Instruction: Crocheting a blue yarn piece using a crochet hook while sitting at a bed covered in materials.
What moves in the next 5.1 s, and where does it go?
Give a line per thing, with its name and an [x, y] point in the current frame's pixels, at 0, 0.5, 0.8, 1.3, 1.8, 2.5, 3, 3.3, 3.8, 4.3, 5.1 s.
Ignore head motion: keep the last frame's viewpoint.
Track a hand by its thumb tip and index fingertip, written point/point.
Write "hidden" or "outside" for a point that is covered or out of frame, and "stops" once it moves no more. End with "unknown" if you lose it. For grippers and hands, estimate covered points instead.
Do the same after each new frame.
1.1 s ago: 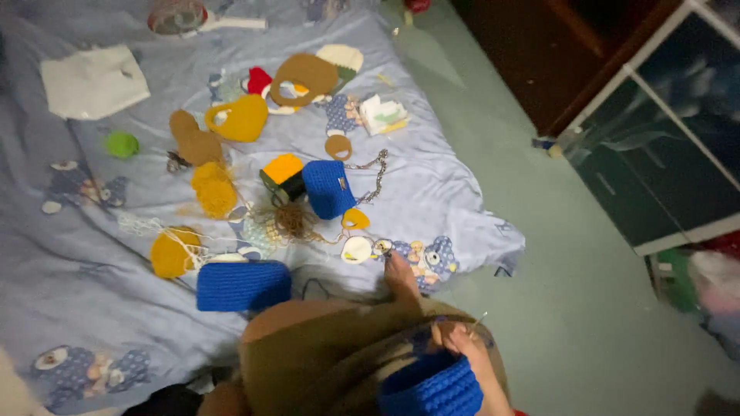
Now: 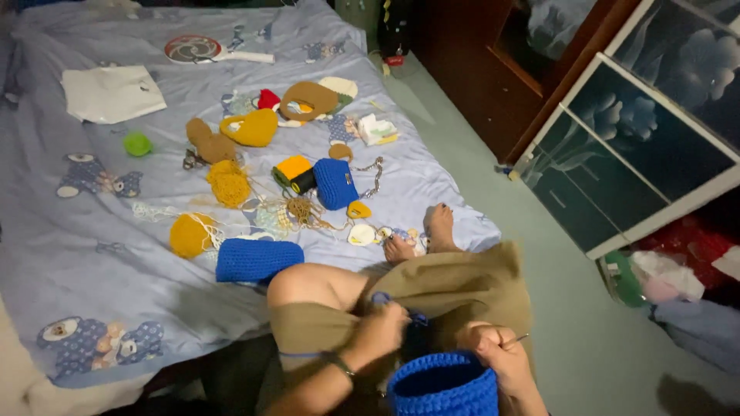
unfinished round blue crochet piece: [443, 386] [461, 388] [456, 392] [457, 385] [480, 359] [480, 340] [455, 360] [449, 370] [383, 313] [382, 346] [415, 357]
pink-handled metal crochet hook: [512, 341] [535, 349] [526, 357] [520, 350] [545, 316] [536, 316] [501, 300] [492, 294] [397, 257] [403, 309] [429, 331]
left hand: [398, 321]/[399, 317] [443, 395]/[434, 383] unknown
right hand: [478, 343]/[490, 361] [496, 344]/[508, 368] [494, 352]/[499, 376] [491, 345]/[490, 367] [426, 223]/[429, 214] [427, 257]/[427, 230] [488, 306]/[481, 325] [464, 302]/[461, 308] [385, 258]/[407, 280] [414, 324]/[395, 290] [429, 353]/[414, 338]

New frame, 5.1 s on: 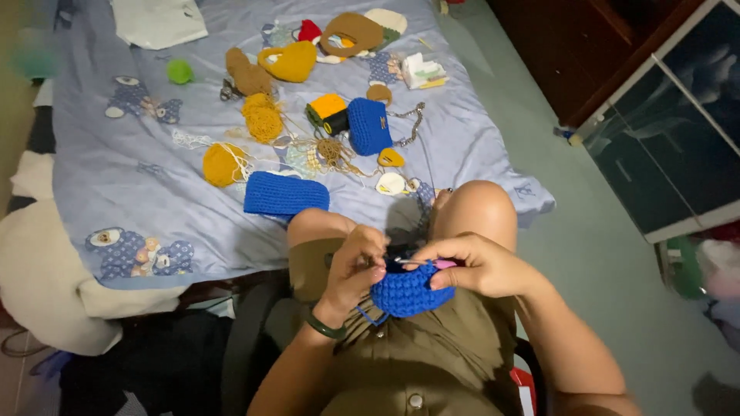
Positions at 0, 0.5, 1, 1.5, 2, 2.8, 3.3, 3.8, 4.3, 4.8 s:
unfinished round blue crochet piece: [412, 288] [428, 297] [432, 274] [431, 272] [433, 263] [396, 226] [407, 223] [397, 233] [423, 273] [398, 231]
pink-handled metal crochet hook: [428, 262] [439, 270] [443, 249] [447, 255] [453, 254] [441, 254] [426, 235] [430, 260] [442, 260] [443, 255]
left hand: [385, 271]/[386, 267] [421, 288]/[421, 282] [445, 277]/[442, 245] [438, 279]/[439, 247] [434, 268]/[439, 243] [422, 257]/[424, 241] [426, 240]/[416, 226] [411, 267]/[413, 260] [415, 275]/[415, 273] [418, 263]/[427, 238]
right hand: [426, 284]/[410, 268] [442, 294]/[431, 270] [446, 265]/[441, 242] [458, 268]/[449, 238] [465, 268]/[451, 247] [472, 275]/[450, 267] [437, 246]/[431, 234] [469, 286]/[441, 267] [458, 268]/[434, 249] [454, 263]/[432, 245]

